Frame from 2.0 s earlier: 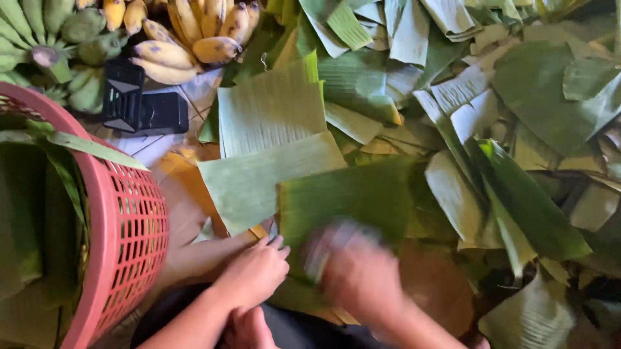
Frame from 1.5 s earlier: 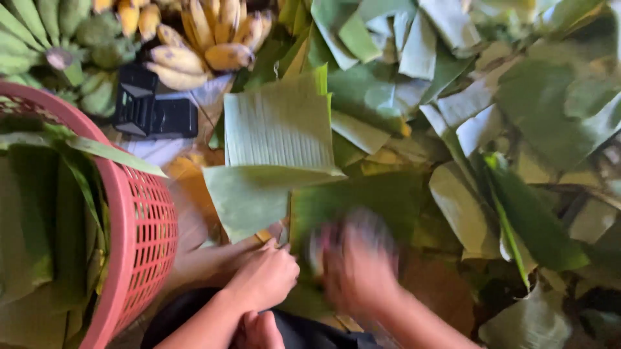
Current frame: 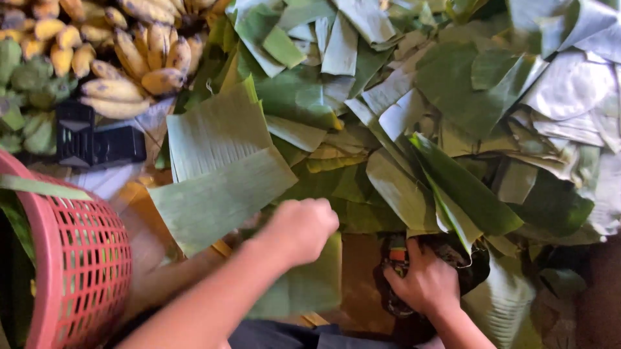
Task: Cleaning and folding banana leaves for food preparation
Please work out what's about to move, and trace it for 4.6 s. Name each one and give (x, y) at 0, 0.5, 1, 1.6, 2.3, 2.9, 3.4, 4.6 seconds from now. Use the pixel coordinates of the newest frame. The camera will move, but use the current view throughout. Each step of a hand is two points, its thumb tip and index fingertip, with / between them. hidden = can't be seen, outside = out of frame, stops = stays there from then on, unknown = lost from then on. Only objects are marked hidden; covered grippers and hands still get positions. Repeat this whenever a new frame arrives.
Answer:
dark patterned wiping cloth: (422, 271) (420, 267) (421, 264) (423, 266) (416, 266) (419, 268) (349, 192) (300, 268)
square ribbed banana leaf piece: (335, 199) (280, 188) (280, 189) (283, 187) (308, 215) (321, 220) (309, 220) (322, 218)
left hand: (316, 231)/(316, 232) (244, 267)/(249, 278) (272, 272)/(270, 296) (236, 198)/(224, 178) (245, 231)/(239, 223) (263, 239)/(255, 244) (271, 253)/(264, 252) (262, 253)/(256, 261)
right hand: (389, 269)/(414, 246) (393, 265)/(416, 239) (393, 262)/(416, 245) (397, 265)/(420, 247) (390, 264)/(414, 244) (392, 264)/(415, 244) (324, 187)/(342, 169) (296, 276)/(306, 278)

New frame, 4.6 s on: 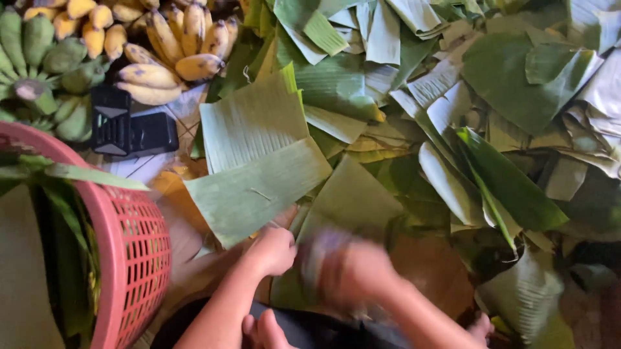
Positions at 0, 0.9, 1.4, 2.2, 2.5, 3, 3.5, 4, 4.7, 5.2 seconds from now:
dark patterned wiping cloth: (332, 262) (452, 276) (358, 208) (458, 277) (452, 275) (449, 273) (447, 270) (445, 273) (526, 237) (352, 195)
square ribbed banana leaf piece: (349, 213) (306, 200) (319, 234) (251, 215) (49, 270) (50, 286) stops
wide rectangular banana leaf piece: (257, 191) (257, 191) (257, 191) (257, 191) (257, 191) (221, 206) (223, 216) (266, 131) (359, 238) (383, 213)
left hand: (291, 247)/(285, 255) (260, 214)/(263, 205) (285, 271)/(284, 269) (183, 249)/(185, 233) (266, 243)/(269, 221) (293, 193)/(296, 182) (285, 225)/(274, 229) (154, 154)/(153, 166) (285, 245)/(279, 236) (294, 254)/(288, 258)
right hand: (328, 270)/(338, 272) (431, 294)/(433, 271) (360, 220)/(366, 218) (440, 284)/(458, 249) (430, 274)/(447, 246) (427, 266)/(445, 247) (419, 266)/(438, 246) (425, 266)/(444, 243) (505, 233)/(525, 211) (335, 209)/(338, 199)

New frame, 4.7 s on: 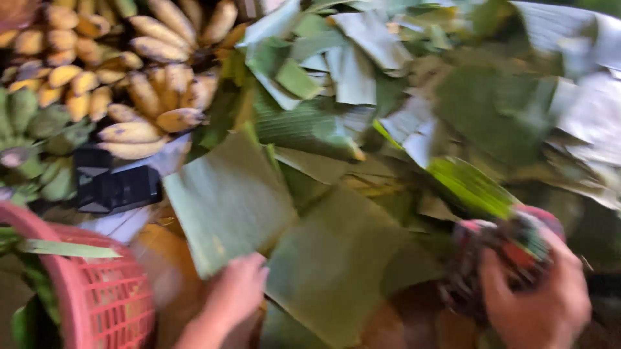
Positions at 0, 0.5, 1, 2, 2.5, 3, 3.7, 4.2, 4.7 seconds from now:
dark patterned wiping cloth: (505, 262) (330, 221) (400, 252) (366, 320) (330, 307) (472, 312) (472, 313) (461, 302) (314, 271)
wide rectangular banana leaf piece: (340, 267) (357, 237) (342, 280) (340, 276) (321, 274) (138, 290) hidden hidden outside
tapered banana leaf piece: (286, 332) (286, 332) (286, 332) (286, 332) (286, 332) (286, 332) (365, 335) (332, 300) (274, 300)
left hand: (267, 276)/(262, 266) (277, 285)/(273, 289) (283, 290)/(276, 296) (285, 341)/(287, 336) (279, 331)/(278, 326) outside (347, 266)/(343, 250) (256, 280)/(250, 289) (261, 287)/(254, 288)
right hand: (483, 258)/(501, 233) (314, 237)/(316, 227) (393, 263)/(397, 271) (376, 320)/(366, 314) (320, 313)/(314, 283) (453, 323)/(462, 303) (450, 302)/(460, 289) (445, 288)/(456, 285) (303, 282)/(304, 272)

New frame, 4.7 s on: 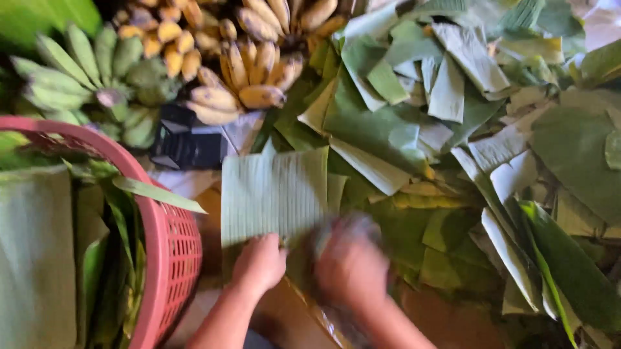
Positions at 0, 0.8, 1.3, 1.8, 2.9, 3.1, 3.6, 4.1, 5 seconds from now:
dark patterned wiping cloth: (340, 252) (476, 336) (357, 290) (447, 306) (449, 308) (447, 309) stops
tapered banana leaf piece: (306, 262) (359, 262) (345, 254) (344, 273) (106, 246) stops
pale square banana leaf piece: (275, 196) (275, 196) (275, 196) (275, 196) (280, 198) (281, 195) (288, 190) (285, 192) (336, 224)
pale square banana leaf piece: (336, 192) (336, 192) (336, 192) (336, 192) (332, 179) (334, 169) (298, 187) stops
left hand: (286, 253)/(278, 252) (302, 292)/(301, 292) (299, 318)/(297, 311) (288, 293)/(289, 297) (242, 262)/(228, 262) (249, 263)/(237, 250) (252, 240)/(250, 233) (261, 259)/(251, 272) (297, 305)/(300, 292)
right hand: (328, 259)/(330, 250) (444, 339)/(454, 334) (348, 299)/(348, 298) (427, 319)/(430, 303) (429, 305)/(443, 286) stops

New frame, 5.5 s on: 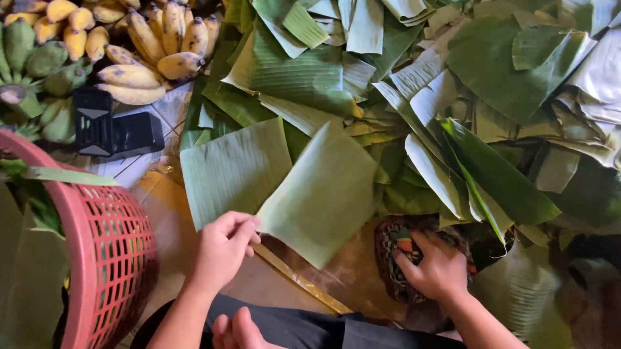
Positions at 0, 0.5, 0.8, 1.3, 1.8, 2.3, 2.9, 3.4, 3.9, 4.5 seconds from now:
pale square banana leaf piece: (322, 194) (315, 184) (315, 182) (314, 183) (318, 187) (318, 196) (308, 199) (309, 199) (310, 200) (314, 206)
left hand: (254, 228)/(258, 230) (243, 210)/(253, 204) (234, 203)/(244, 198) (232, 203)/(233, 196) (239, 206)/(240, 207) (239, 206)/(243, 205) (231, 210)/(232, 211) (220, 189)/(221, 187) (231, 193)/(229, 186) (238, 198)/(235, 195)
right hand: (399, 254)/(413, 234) (396, 252)/(414, 232) (395, 252)/(412, 232) (389, 253)/(410, 232) stops

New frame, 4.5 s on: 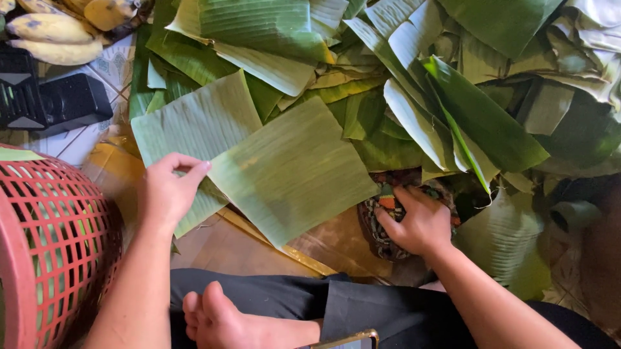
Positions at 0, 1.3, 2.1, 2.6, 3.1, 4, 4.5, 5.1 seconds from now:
dark patterned wiping cloth: (401, 215) (404, 218) (416, 208) hidden hidden (402, 214) (400, 210) (398, 210)
pale square banana leaf piece: (293, 172) (304, 179) (291, 180) (292, 182) (293, 183) (299, 175) stops
left hand: (204, 171)/(201, 168) (226, 199)/(225, 201) (200, 179)/(203, 173) unknown
right hand: (372, 214)/(393, 192) (375, 214)/(396, 193) (384, 217)/(387, 208) unknown

